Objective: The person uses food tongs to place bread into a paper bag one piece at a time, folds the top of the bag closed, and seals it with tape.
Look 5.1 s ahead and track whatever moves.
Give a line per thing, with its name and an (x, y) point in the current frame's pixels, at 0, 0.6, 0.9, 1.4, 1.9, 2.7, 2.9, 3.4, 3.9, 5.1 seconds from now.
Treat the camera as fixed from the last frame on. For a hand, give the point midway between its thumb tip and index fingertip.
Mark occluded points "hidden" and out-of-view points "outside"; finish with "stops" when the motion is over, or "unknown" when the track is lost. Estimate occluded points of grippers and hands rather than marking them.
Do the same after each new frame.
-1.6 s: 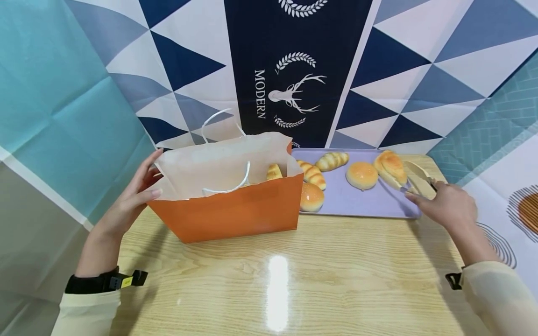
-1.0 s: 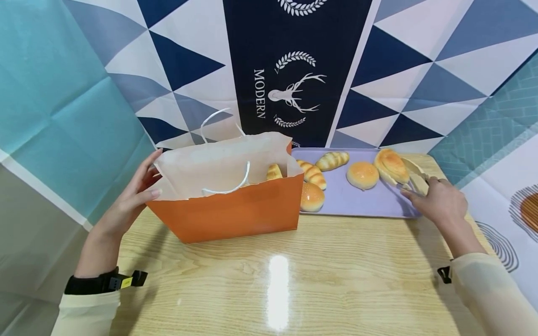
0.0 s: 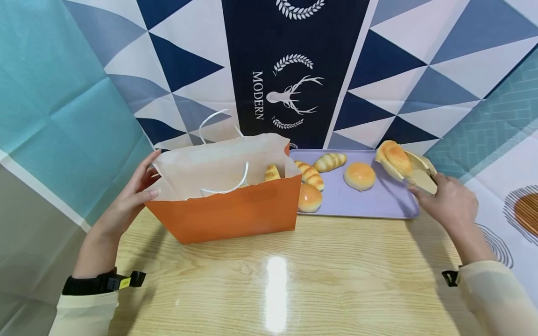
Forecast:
cream-tipped metal food tongs: (416, 175) (405, 160) (395, 154) (366, 149) (334, 152) (294, 163) (289, 164) (283, 166) (292, 163) (362, 176)
oval swirled golden bread: (394, 159) (377, 138) (360, 127) (324, 118) (288, 122) (246, 142) (242, 146) (233, 154) hidden hidden
right hand: (430, 182) (418, 166) (405, 159) (375, 154) (348, 160) (309, 167) (305, 167) (295, 170) (309, 166) (376, 184)

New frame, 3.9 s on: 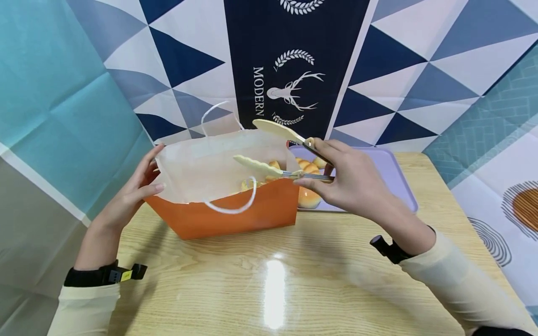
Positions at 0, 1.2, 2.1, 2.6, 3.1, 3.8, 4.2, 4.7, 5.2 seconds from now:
cream-tipped metal food tongs: (294, 158) (363, 172) (339, 200) (335, 204) (335, 205) (339, 199) (349, 182) (356, 159) (344, 144)
round sesame bun: (308, 196) (308, 196) (308, 196) (308, 196) (309, 192) (311, 185) (316, 166) (313, 139) (293, 121)
right hand: (311, 161) (377, 180) (352, 204) (351, 207) (348, 207) (351, 202) (362, 188) (366, 166) (355, 152)

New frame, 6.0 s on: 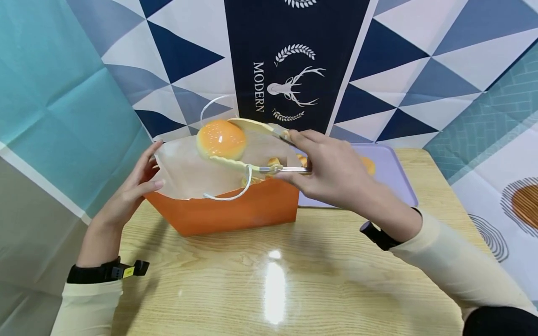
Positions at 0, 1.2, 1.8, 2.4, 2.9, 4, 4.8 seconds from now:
cream-tipped metal food tongs: (272, 151) (298, 134) (377, 143) (397, 161) (390, 172) (381, 181) (386, 169)
round golden bun: (368, 166) (368, 166) (368, 166) (368, 166) (368, 166) (361, 169) (362, 154)
right hand: (288, 155) (309, 139) (389, 149) (411, 174) (404, 180) (395, 188) (397, 173)

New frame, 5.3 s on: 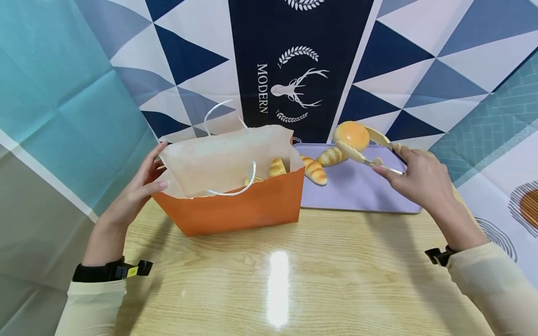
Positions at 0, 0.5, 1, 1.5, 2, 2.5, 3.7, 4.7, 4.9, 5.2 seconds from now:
cream-tipped metal food tongs: (382, 155) (365, 142) (348, 138) (318, 142) (291, 147) (271, 146) (356, 137) (362, 170) (356, 173) (350, 176)
round golden bun: (351, 137) (329, 125) (305, 114) (270, 121) (244, 130) (228, 145) (238, 173) stops
right hand: (393, 160) (377, 147) (356, 149) (328, 147) (302, 147) (281, 150) (364, 148) (376, 175) (369, 177) (364, 178)

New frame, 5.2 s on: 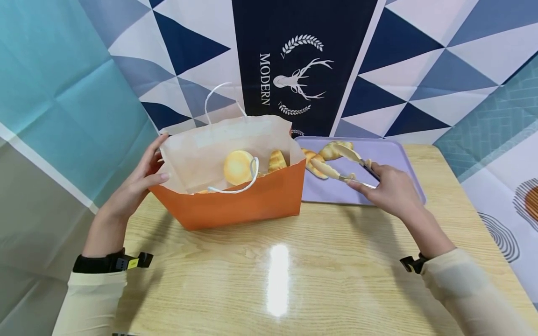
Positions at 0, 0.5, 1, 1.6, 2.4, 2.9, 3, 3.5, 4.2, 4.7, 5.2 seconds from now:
cream-tipped metal food tongs: (353, 171) (347, 174) (338, 177) (339, 176) (345, 167) (347, 153) (349, 151) (354, 140) (333, 136) (308, 142) (282, 143)
orange-striped croissant roll: (315, 163) (315, 163) (315, 163) (314, 163) (316, 151) (315, 133) (313, 129) (309, 111) (279, 107) (249, 118) (225, 125)
right hand: (368, 172) (361, 177) (352, 181) (353, 181) (358, 174) (361, 159) (361, 157) (365, 151) (343, 144) (319, 146) (296, 147)

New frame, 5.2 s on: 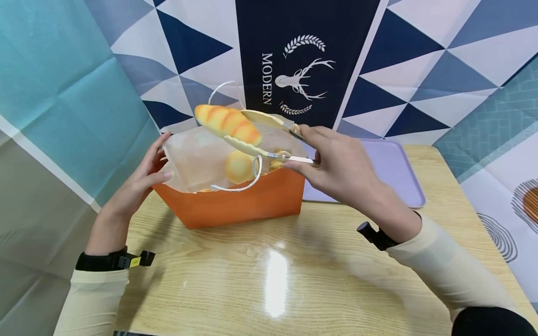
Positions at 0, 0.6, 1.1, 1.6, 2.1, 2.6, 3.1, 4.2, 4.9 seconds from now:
cream-tipped metal food tongs: (284, 142) (267, 142) (285, 141) (344, 130) (370, 136) (373, 150) (367, 158) (358, 159) (360, 148)
orange-striped croissant roll: (228, 124) (223, 161) (210, 183) hidden hidden hidden hidden hidden hidden
pale croissant roll: (338, 150) (338, 150) (338, 150) (338, 150) (338, 150) (338, 150) (338, 150) (343, 148) (346, 139)
right hand: (298, 146) (280, 146) (299, 145) (353, 137) (381, 144) (386, 156) (382, 164) (371, 163) (375, 154)

